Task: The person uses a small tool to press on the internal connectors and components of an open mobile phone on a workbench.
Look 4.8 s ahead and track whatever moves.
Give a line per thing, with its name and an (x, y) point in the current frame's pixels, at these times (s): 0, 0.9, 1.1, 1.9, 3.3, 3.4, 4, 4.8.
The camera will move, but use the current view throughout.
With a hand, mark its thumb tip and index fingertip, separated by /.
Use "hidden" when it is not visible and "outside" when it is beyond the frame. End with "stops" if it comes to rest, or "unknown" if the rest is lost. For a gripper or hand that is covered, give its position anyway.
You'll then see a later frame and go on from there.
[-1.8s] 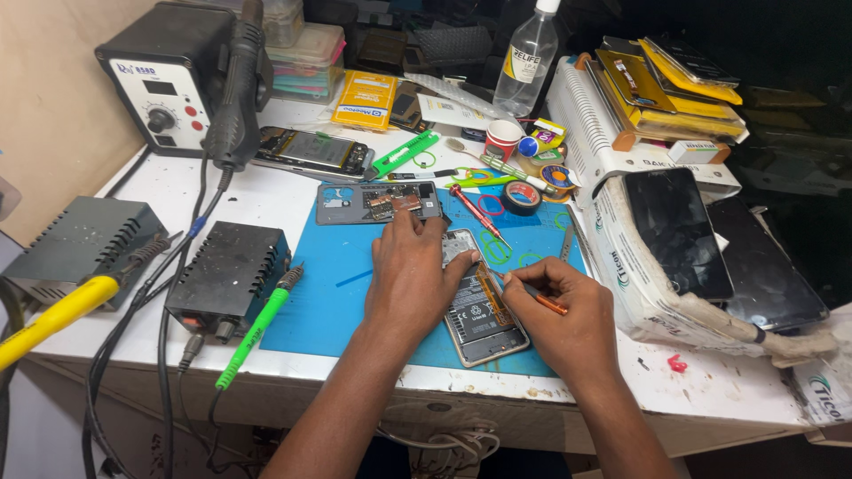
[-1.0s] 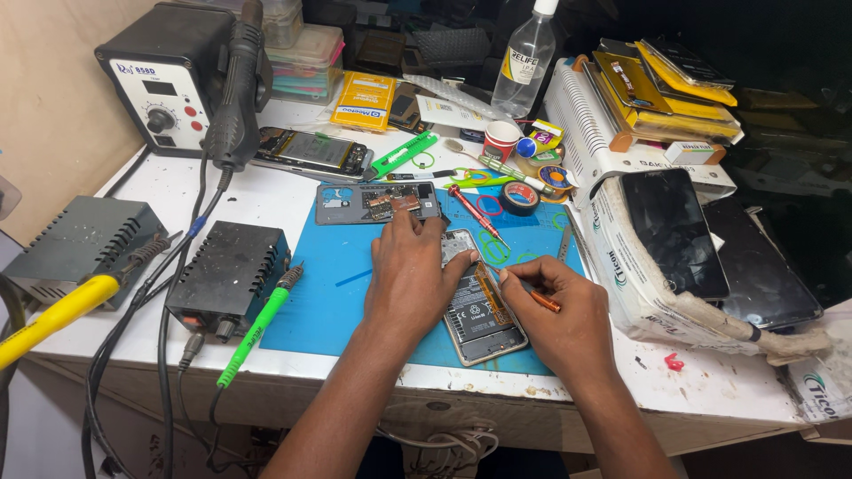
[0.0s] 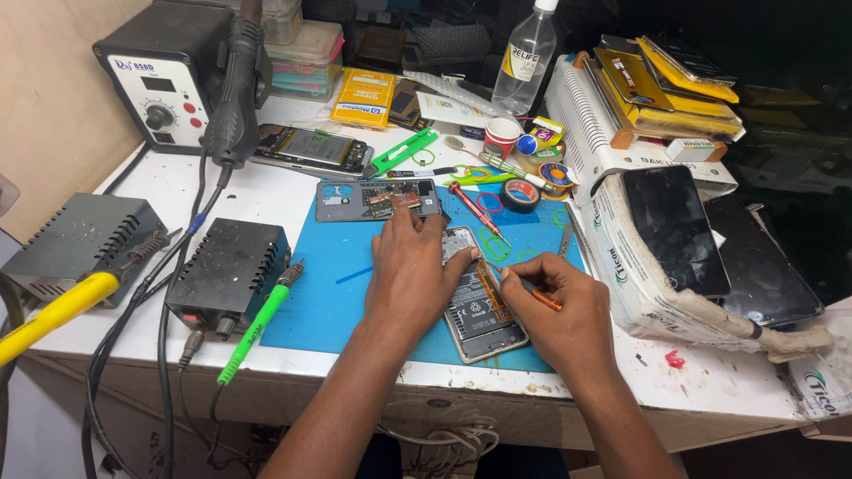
orange-handled precision tool: (531, 290) (533, 288) (531, 286) (536, 280) (548, 278) (548, 277) (547, 268) (540, 275)
open phone with exposed battery: (475, 297) (475, 297) (475, 297) (474, 295) (485, 277) (485, 278) stops
left hand: (475, 254)/(441, 223) (473, 256)/(442, 224) (473, 256)/(440, 224) (474, 256)/(436, 222) (460, 214)/(465, 189) (461, 215)/(464, 189) (454, 214)/(460, 191) (458, 219)/(463, 198)
right hand: (506, 277)/(513, 280) (507, 274)/(513, 276) (506, 273)/(511, 275) (508, 264)/(508, 250) (513, 252)/(501, 247) (513, 251)/(502, 248) (509, 247)/(512, 238) (512, 251)/(527, 236)

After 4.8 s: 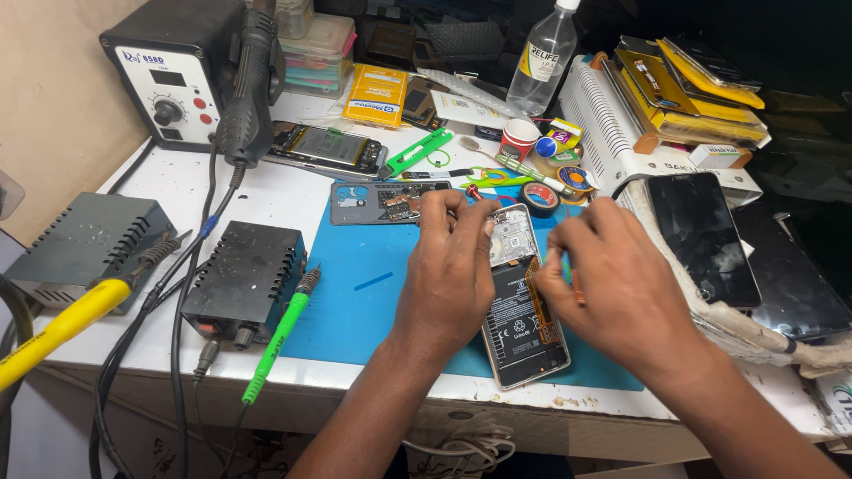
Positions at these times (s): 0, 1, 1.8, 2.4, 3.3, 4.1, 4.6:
orange-handled precision tool: (576, 290) (601, 292) (564, 304) stops
open phone with exposed battery: (514, 298) (510, 306) (500, 315) stops
left hand: (488, 228)/(493, 206) (483, 233)/(484, 222) (475, 249)/(472, 242) (469, 252)/(472, 235) (489, 256)/(475, 244) stops
right hand: (545, 264)/(561, 248) (578, 276)/(571, 241) (542, 292)/(543, 285) (538, 292)/(538, 283) stops

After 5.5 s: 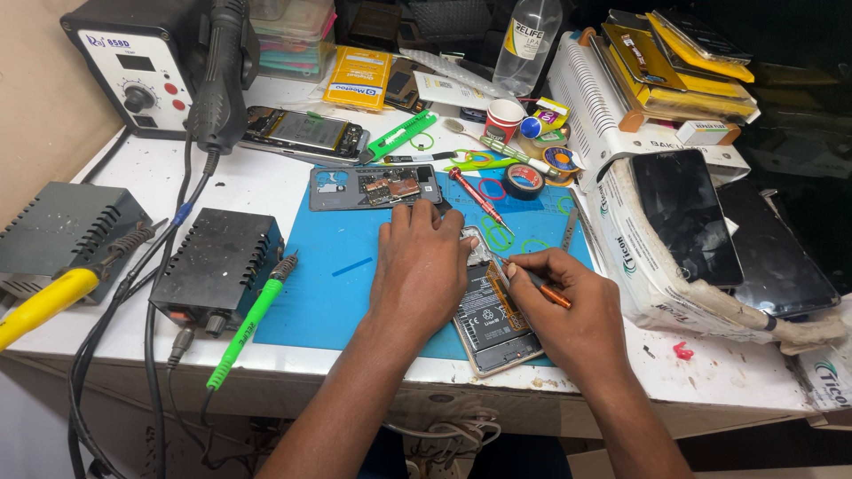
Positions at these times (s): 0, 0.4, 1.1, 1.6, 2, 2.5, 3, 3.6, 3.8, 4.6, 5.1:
orange-handled precision tool: (538, 283) (542, 286) (535, 279) (536, 278) (538, 281) (538, 282) (535, 275) (538, 279) (542, 280) (556, 261) (560, 267)
left hand: (471, 242)/(457, 227) (470, 242)/(456, 227) (470, 242)/(456, 226) (469, 241)/(455, 226) (469, 242)/(456, 225) (470, 242)/(456, 226) (469, 241)/(455, 225) (470, 242)/(456, 227) (470, 242)/(456, 225) (491, 235)/(495, 218) (420, 185)/(425, 230)
right hand: (513, 275)/(514, 269) (514, 274)/(515, 270) (509, 268)/(513, 264) (510, 269)/(510, 265) (510, 269)/(512, 267) (513, 270)/(514, 266) (508, 266)/(510, 260) (512, 269)/(513, 263) (514, 268)/(514, 264) (537, 244)/(524, 239) (532, 249)/(523, 248)

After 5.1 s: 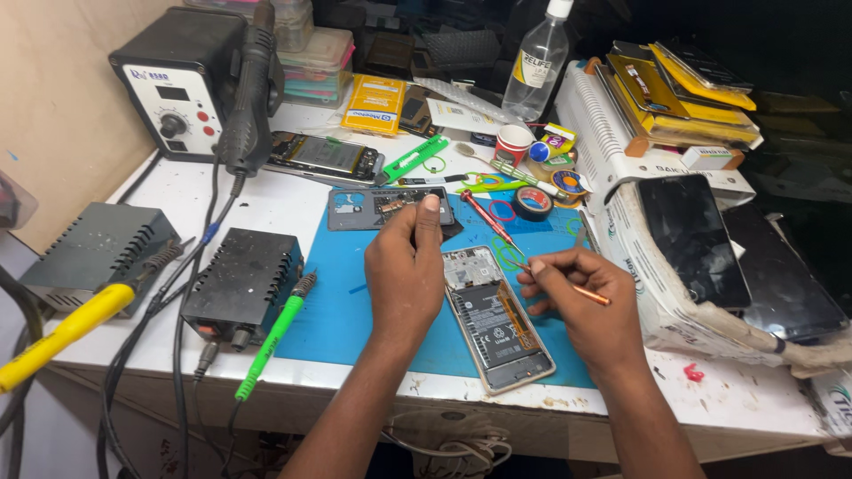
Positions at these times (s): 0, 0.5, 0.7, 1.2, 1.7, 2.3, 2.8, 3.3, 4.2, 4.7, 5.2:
orange-handled precision tool: (566, 283) (552, 293) stops
left hand: (431, 205)/(435, 248) (482, 262)/(463, 249) stops
right hand: (538, 266)/(530, 264) (520, 284)/(522, 279) stops

